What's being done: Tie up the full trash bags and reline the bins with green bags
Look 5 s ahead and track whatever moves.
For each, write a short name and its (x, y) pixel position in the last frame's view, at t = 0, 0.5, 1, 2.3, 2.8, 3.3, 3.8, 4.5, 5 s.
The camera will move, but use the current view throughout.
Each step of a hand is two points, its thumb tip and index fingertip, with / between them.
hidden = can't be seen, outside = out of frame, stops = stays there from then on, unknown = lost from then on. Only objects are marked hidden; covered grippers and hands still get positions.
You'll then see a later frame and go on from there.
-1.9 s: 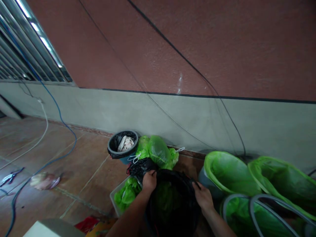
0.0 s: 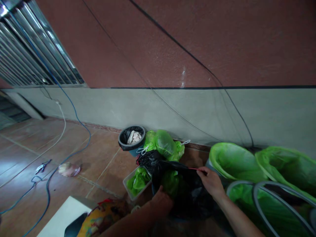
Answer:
black trash bag with red drawstring: (184, 192) (181, 187) (177, 193) (180, 194) (178, 197) (180, 199) stops
left hand: (168, 210)/(172, 211) (173, 188)/(172, 193) (175, 166)/(179, 169) (174, 171)/(177, 175) (177, 174)/(182, 178) (182, 181)/(185, 190) (180, 177)/(183, 186) (178, 186)/(183, 184) (177, 180)/(176, 184)
right hand: (198, 170)/(197, 171) (192, 170)/(190, 171) (194, 167)/(192, 168) (205, 192)/(204, 193) (182, 184)/(187, 193) (184, 171)/(181, 176) (185, 178)/(184, 186) (181, 175)/(175, 173) (180, 179)/(176, 182)

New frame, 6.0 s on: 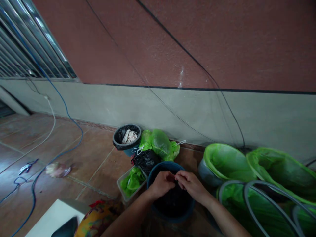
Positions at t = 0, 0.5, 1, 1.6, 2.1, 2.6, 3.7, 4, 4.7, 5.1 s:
black trash bag with red drawstring: (174, 199) (173, 200) (173, 199) (172, 199) (173, 199) (173, 200) (173, 199) (173, 195) (170, 194) (165, 159)
left hand: (178, 186)/(176, 182) (172, 177)/(174, 182) (170, 177)/(172, 180) (172, 180)/(171, 179) (172, 187)/(173, 182) (170, 182)/(174, 183) (167, 186)/(170, 190) (165, 194)/(165, 176) (169, 168)/(173, 172) (158, 127)/(164, 128)
right hand: (175, 176)/(176, 183) (177, 184)/(171, 175) (176, 175)/(175, 177) (175, 180)/(174, 185) (177, 182)/(176, 186) unknown

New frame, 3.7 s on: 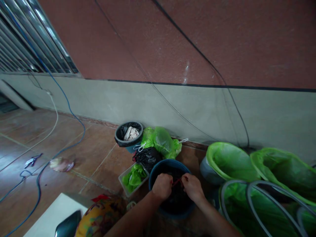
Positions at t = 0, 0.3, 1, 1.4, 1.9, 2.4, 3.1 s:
black trash bag with red drawstring: (176, 196) (176, 192) (173, 192) (169, 157) (150, 141) (156, 140) (155, 144)
left hand: (169, 184)/(172, 188) (167, 191)/(167, 173) (172, 166)/(176, 170) (162, 125)/(168, 125) (143, 146)/(145, 143) (131, 178)/(131, 174) (133, 181)/(130, 177)
right hand: (184, 177)/(181, 183) (187, 183)/(183, 171) (180, 180)/(173, 168) (172, 135)/(166, 132) (157, 144)/(158, 137) (150, 147)/(149, 142) (136, 171)/(135, 173)

